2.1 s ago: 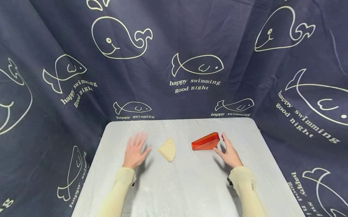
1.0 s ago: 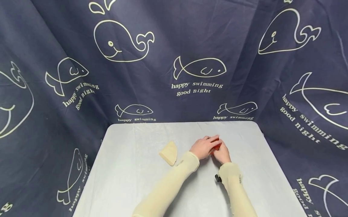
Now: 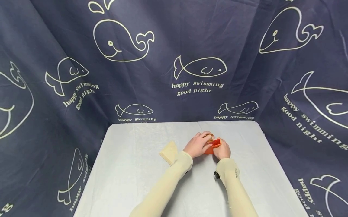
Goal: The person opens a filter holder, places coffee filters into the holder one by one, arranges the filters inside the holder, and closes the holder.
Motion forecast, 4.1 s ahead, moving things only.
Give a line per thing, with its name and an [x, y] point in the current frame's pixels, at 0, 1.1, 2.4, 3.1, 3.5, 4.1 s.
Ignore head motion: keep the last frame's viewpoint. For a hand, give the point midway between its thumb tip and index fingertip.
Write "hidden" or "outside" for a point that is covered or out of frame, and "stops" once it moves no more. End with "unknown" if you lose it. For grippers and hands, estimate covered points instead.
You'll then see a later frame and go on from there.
left hand: [217, 142] [198, 137] [185, 140] [183, 137] [170, 146] [170, 153]

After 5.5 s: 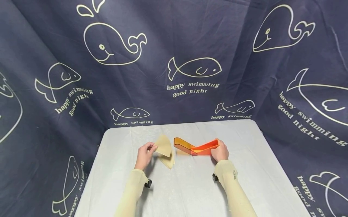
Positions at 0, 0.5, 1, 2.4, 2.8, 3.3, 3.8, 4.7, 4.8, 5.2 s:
brown paper coffee filter: [163, 146] [163, 140] [168, 138] [176, 135] [178, 135] [177, 139] [177, 136] [178, 135] stops
left hand: [160, 147] [160, 142] [163, 139] [174, 136] [176, 136] [179, 137] [180, 141] stops
right hand: [218, 146] [218, 146] [218, 146] [225, 142] [205, 123] [184, 132] [187, 128] stops

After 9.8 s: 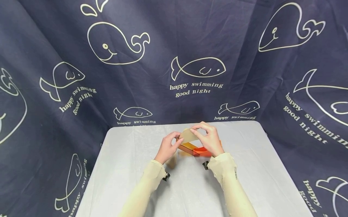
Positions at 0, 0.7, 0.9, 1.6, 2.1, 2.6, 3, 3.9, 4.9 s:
orange translucent filter holder with hinged lid: [201, 152] [201, 152] [201, 152] [209, 150] [211, 150] [211, 150] [212, 150] [212, 150] [207, 150]
brown paper coffee filter: [189, 135] [194, 134] [196, 135] [207, 141] [209, 143] [211, 147] stops
left hand: [187, 138] [190, 137] [193, 137] [204, 142] [207, 145] [209, 150] [209, 151] [210, 151] [169, 145]
right hand: [194, 130] [215, 124] [229, 125] [223, 136] [222, 139] stops

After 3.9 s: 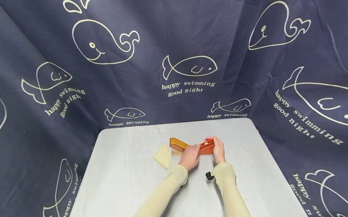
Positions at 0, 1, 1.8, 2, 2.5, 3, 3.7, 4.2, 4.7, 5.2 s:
orange translucent filter holder with hinged lid: [206, 149] [201, 149] [201, 149] [201, 149] [201, 149] [201, 148] [201, 149] [201, 149] [195, 151] [195, 151]
brown paper coffee filter: [163, 157] [163, 157] [163, 156] [162, 153] [163, 154] [163, 153] [158, 146] [162, 145] [169, 144] [176, 146]
left hand: [204, 150] [163, 145] [165, 153] [165, 153] [164, 151] [162, 150] [156, 140] [161, 139] [170, 138] [176, 140]
right hand: [215, 138] [215, 138] [215, 138] [215, 138] [215, 138] [215, 138] [215, 139] [216, 136] [194, 130] [184, 139]

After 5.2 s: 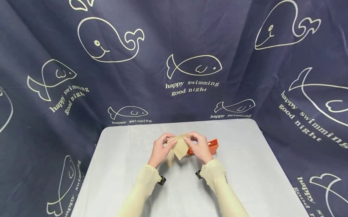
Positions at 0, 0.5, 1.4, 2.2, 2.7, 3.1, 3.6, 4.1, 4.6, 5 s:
brown paper coffee filter: [181, 146] [184, 140] [184, 138] [184, 139] [183, 136] [185, 138] [185, 138] [185, 138] [186, 140] [185, 135]
left hand: [179, 140] [181, 144] [181, 145] [180, 143] [182, 144] [182, 144] [184, 143] [186, 143] [186, 144] [188, 142]
right hand: [187, 138] [194, 135] [195, 133] [192, 132] [193, 132] [194, 131] [193, 132] [194, 131] [192, 133] [193, 131]

